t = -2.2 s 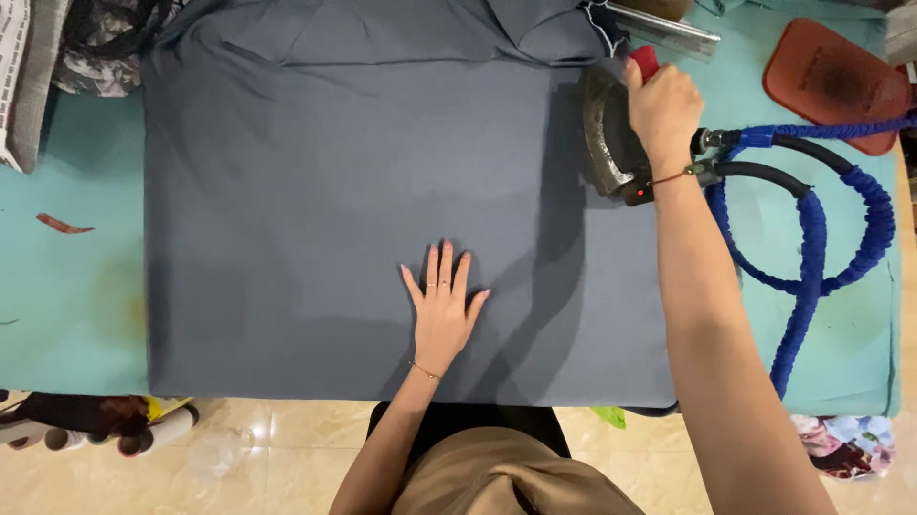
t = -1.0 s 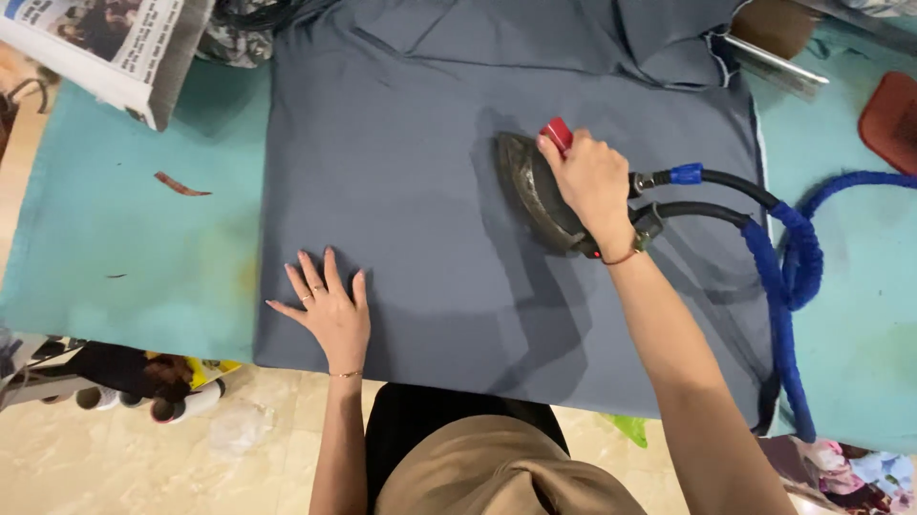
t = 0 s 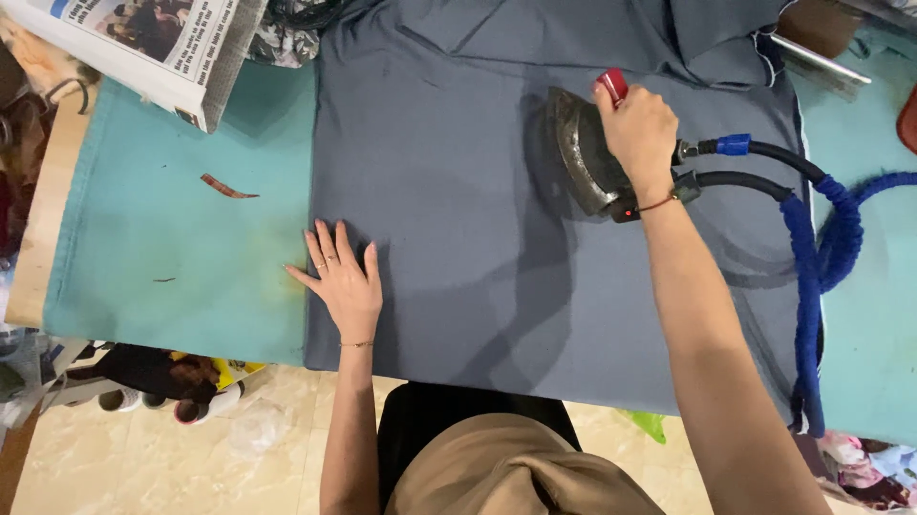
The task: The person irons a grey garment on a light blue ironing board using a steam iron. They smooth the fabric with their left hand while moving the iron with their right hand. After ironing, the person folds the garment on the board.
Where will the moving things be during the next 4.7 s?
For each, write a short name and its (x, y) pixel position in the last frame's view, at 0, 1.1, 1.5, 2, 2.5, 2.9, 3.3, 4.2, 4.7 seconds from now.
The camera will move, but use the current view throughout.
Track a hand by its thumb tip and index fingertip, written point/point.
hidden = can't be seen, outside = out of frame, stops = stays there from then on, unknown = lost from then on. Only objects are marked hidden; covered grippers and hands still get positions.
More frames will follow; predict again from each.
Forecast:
steam iron with red handle: (600, 150) (613, 143) (613, 165) (629, 152) (635, 141) (632, 168) (646, 255) (558, 159) (560, 150)
left hand: (370, 244)/(336, 226) (371, 242)/(336, 223) (371, 241)/(335, 222) (372, 241)/(338, 222) (418, 258)/(391, 234) (517, 307)/(505, 271) (523, 307)/(507, 271) stops
right hand: (594, 88)/(625, 106) (613, 78)/(644, 98) (612, 110)/(646, 127) (629, 92)/(662, 112) (635, 77)/(666, 96) (632, 115)/(668, 127) (636, 220)/(675, 227) (537, 107)/(575, 117) (543, 100)/(580, 108)

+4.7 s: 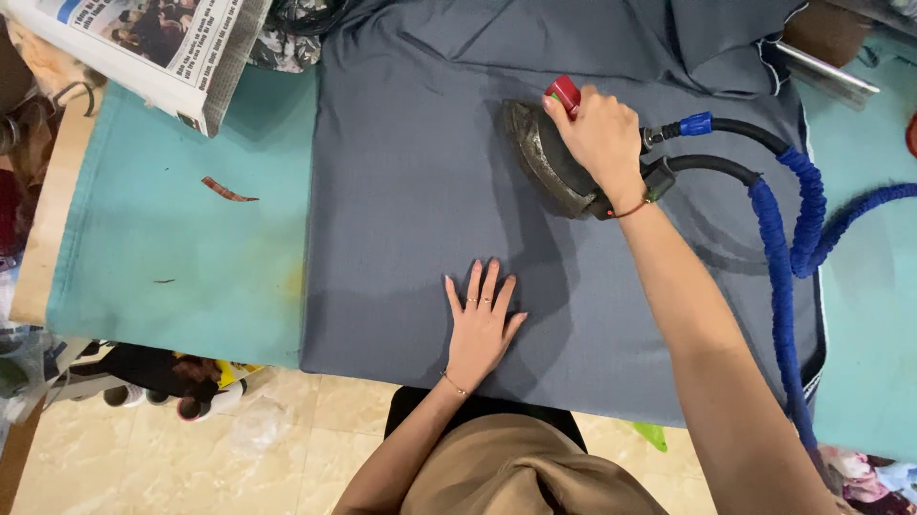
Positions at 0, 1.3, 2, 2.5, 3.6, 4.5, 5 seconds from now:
steam iron with red handle: (563, 153) (591, 301) (513, 166) (517, 158) (540, 123) (454, 188) (436, 160)
left hand: (524, 315)/(509, 278) (517, 320)/(518, 308) (523, 317)/(520, 310) (529, 305)/(523, 296) (537, 287)/(526, 274) (380, 299)/(358, 285) (373, 296)/(357, 284)
right hand: (546, 102)/(584, 110) (571, 306)/(593, 268) (485, 117)/(524, 120) (490, 108)/(527, 109) (505, 94)/(533, 73) (415, 174)/(450, 153) (398, 135)/(436, 114)

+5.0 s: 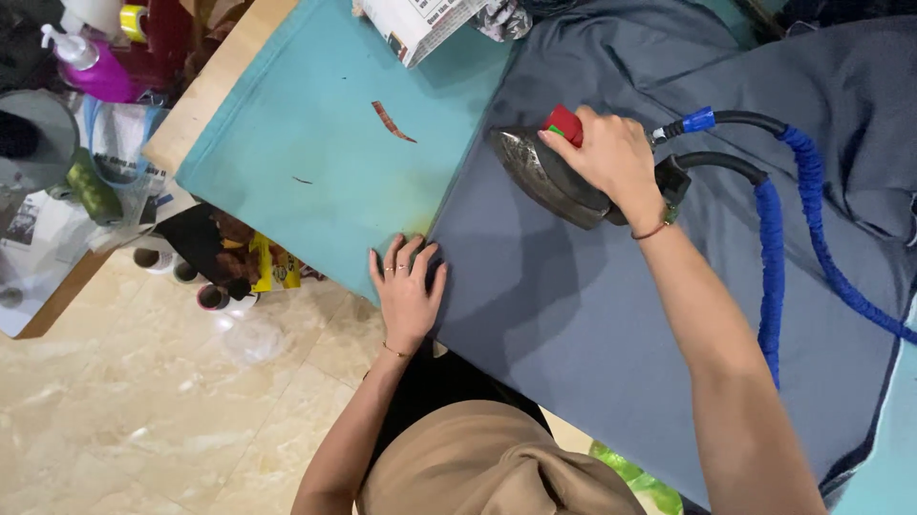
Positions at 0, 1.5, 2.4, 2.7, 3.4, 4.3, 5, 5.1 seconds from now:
steam iron with red handle: (562, 172) (566, 123) (553, 177) (557, 151) (566, 132) (541, 146) (549, 130) (552, 129)
right hand: (543, 134)/(583, 131) (552, 67)/(590, 75) (529, 134)/(568, 143) (545, 100)/(584, 114) (554, 72)/(592, 85) (531, 91)/(566, 107) (539, 70)/(579, 86) (541, 70)/(580, 86)

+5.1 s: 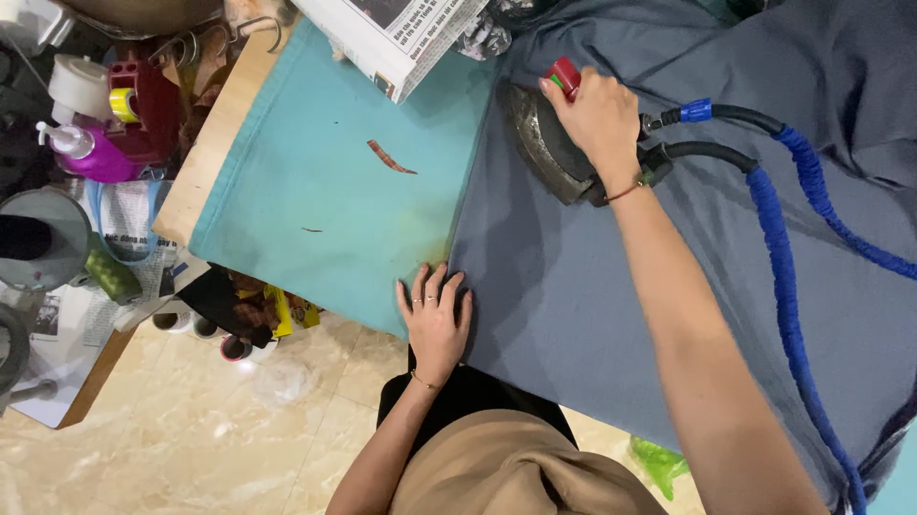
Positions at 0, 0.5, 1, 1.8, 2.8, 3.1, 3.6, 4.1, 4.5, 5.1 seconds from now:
steam iron with red handle: (563, 139) (569, 135) (562, 238) (555, 187) (582, 239) (612, 311) (673, 225) (686, 297) (730, 372) (761, 244)
left hand: (466, 295)/(458, 275) (466, 293)/(457, 276) (467, 294)/(457, 278) (464, 297)/(454, 281) (461, 295)/(451, 278) (462, 296)/(452, 278) (467, 296)/(457, 279) (474, 296)/(465, 280) (522, 313)/(496, 283) (647, 352)/(642, 306)
right hand: (543, 84)/(583, 92) (549, 80)/(587, 89) (534, 212)/(576, 208) (532, 138)/(572, 146) (559, 204)/(597, 207) (594, 295)/(630, 289) (662, 185)/(698, 194) (667, 269)/(706, 272) (721, 354)/(755, 350) (754, 206)/(789, 210)

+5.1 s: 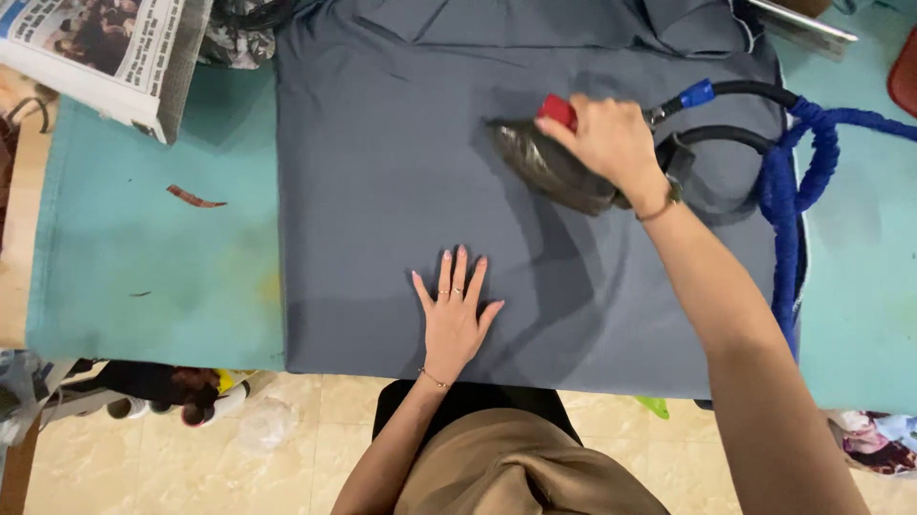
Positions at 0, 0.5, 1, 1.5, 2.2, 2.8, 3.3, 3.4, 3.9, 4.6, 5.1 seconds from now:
steam iron with red handle: (566, 160) (554, 135) (553, 132) (551, 146) (557, 199) (682, 194) (769, 173) (794, 163) (878, 176) outside outside
grey garment with white edging: (533, 189) (533, 189) (533, 189) (533, 189) (533, 189) (533, 189) (533, 189) (533, 189) (533, 189) (533, 189) (555, 203)
left hand: (502, 302)/(480, 259) (502, 299)/(479, 256) (502, 299)/(478, 256) (502, 298)/(478, 256) (502, 300)/(479, 259) (505, 305)/(486, 263) (561, 310)/(546, 266) (567, 311)/(549, 267) (583, 309)/(559, 268) (442, 299)/(402, 280) (334, 311)/(306, 304)
right hand: (540, 127)/(580, 119) (527, 93)/(570, 87) (528, 85)/(570, 87) (527, 100)/(567, 102) (533, 162)/(576, 164) (663, 138)/(695, 156) (767, 110)/(792, 133) (803, 97)/(826, 125) (897, 113)/outside (834, 241)/(884, 222) (816, 323)/(825, 326)

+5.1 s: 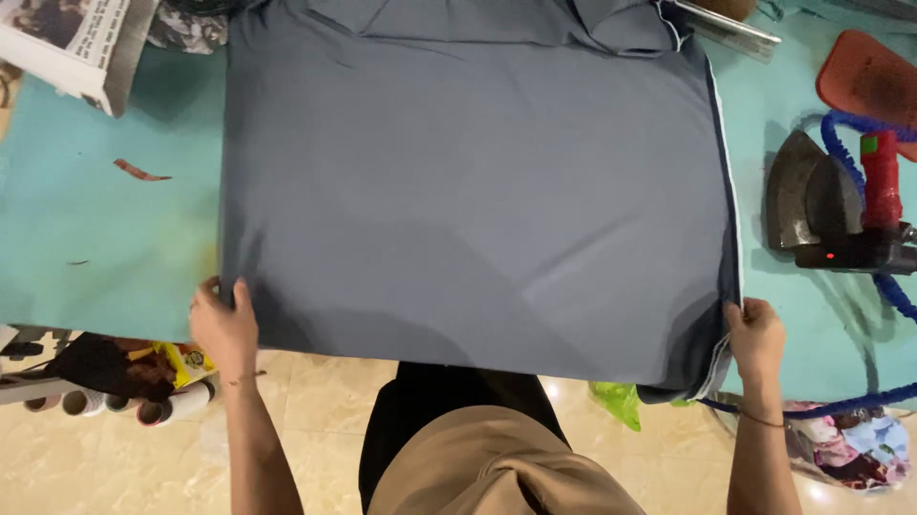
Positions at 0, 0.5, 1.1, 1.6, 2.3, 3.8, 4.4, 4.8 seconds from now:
grey garment with white edging: (480, 186) (473, 180) (448, 215) (452, 207) (432, 189) (468, 188) (468, 188) (468, 197)
left hand: (239, 284)/(211, 277) (199, 270)/(207, 270) (162, 395)/(171, 389) (238, 321)/(236, 313) (276, 284)/(237, 263) (324, 17)/(321, 18) (307, 40)/(280, 7) (429, 19)/outside
right hand: (729, 303)/(738, 307) (744, 270)/(742, 269) (732, 387)/(720, 374) (684, 347)/(689, 347) (622, 221)/(630, 218) (722, 33)/(722, 26) (678, 129)/(693, 114) (553, 14)/outside

